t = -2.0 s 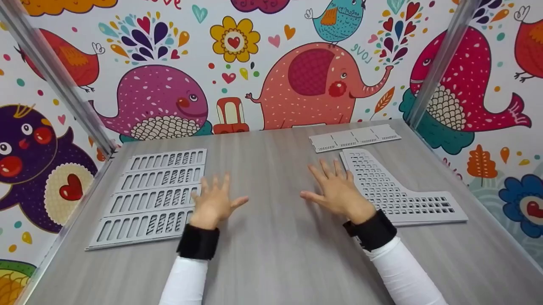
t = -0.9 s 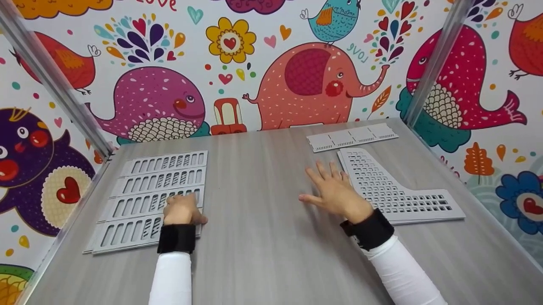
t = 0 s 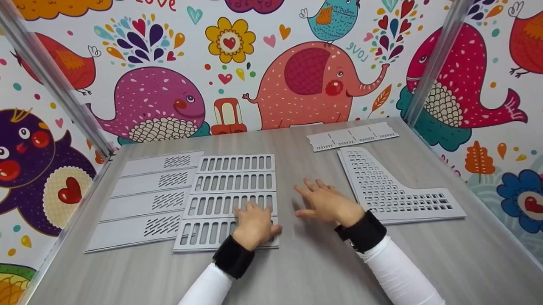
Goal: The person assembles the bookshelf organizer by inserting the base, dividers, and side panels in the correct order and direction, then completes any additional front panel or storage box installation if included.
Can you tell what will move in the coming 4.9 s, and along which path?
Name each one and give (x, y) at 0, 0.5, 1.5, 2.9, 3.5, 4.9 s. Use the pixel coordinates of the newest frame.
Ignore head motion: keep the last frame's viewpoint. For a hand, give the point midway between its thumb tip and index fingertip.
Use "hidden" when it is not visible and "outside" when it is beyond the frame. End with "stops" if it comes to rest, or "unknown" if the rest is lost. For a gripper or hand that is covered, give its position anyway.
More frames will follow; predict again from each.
gray slotted base panel: (232, 196) (251, 199) (252, 200) stops
gray L-shaped lattice divider: (381, 189) (381, 189) (377, 185) (308, 127) stops
left hand: (275, 221) (288, 235) (276, 227) (278, 231) stops
right hand: (295, 203) (295, 212) (379, 187) (316, 128) (316, 129) (345, 132)

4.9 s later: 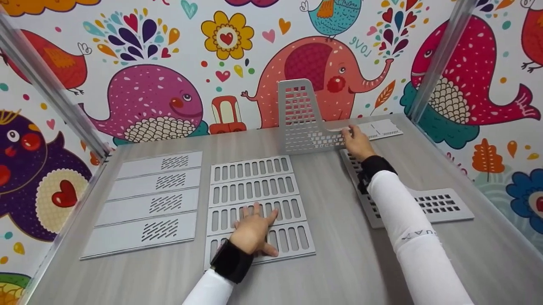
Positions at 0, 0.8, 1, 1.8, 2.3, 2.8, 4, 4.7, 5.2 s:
gray slotted base panel: (256, 203) (255, 204) (255, 203) (258, 203) (276, 202) (276, 202) (275, 202) (273, 201) (272, 193)
gray L-shaped lattice divider: (305, 125) (257, 130) (245, 132) (246, 132) (261, 132) (253, 133) (250, 134) (250, 133) (249, 127)
right hand: (348, 131) (308, 136) (302, 138) (298, 160) (312, 163) (307, 166) stops

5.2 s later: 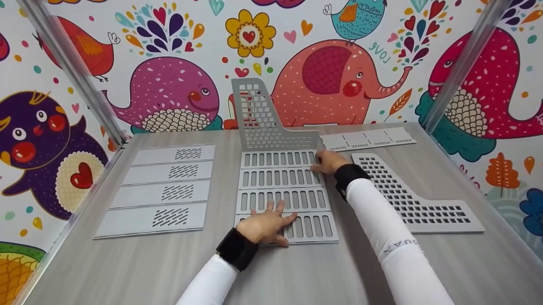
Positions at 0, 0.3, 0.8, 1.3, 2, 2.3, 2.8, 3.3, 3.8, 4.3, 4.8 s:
gray L-shaped lattice divider: (395, 197) (395, 197) (381, 198) (377, 177) (347, 137) (348, 136) (348, 134) (348, 135) (344, 135) (343, 134) (340, 132)
right hand: (316, 167) (352, 169) (373, 183) (359, 156) (344, 120) (344, 120) (345, 120) (345, 120) (343, 122) (344, 128) (353, 146)

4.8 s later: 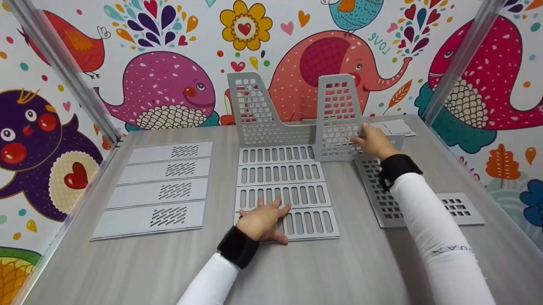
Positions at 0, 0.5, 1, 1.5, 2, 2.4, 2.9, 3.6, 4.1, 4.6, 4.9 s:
gray L-shaped lattice divider: (344, 129) (290, 136) (284, 136) (283, 134) (281, 134) (263, 137) (262, 137) (263, 135) (261, 136) (261, 132) (261, 132)
right hand: (353, 140) (306, 147) (301, 150) (341, 138) (336, 149) (322, 155) (321, 156) (319, 172) (319, 173) (343, 164) (375, 172)

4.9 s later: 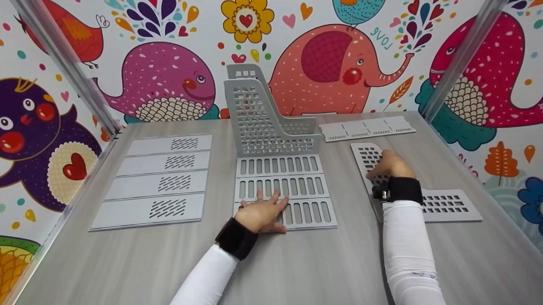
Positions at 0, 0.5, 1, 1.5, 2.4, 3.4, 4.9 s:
gray L-shaped lattice divider: (379, 180) (379, 180) (376, 174) (367, 144) (357, 143) (348, 138) (312, 141)
right hand: (374, 167) (377, 169) (376, 147) (369, 122) (359, 122) (357, 143) (327, 149)

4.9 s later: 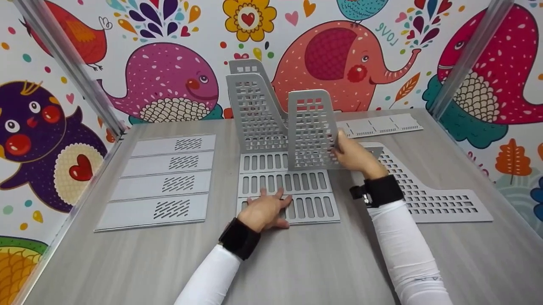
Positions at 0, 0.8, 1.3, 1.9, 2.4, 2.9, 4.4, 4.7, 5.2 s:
gray L-shaped lattice divider: (316, 141) (314, 141) (313, 142) (307, 142) (306, 142) (305, 142) (271, 144) stops
right hand: (332, 148) (354, 157) (364, 161) (357, 160) (354, 161) (352, 162) (317, 155) (325, 157) (331, 169)

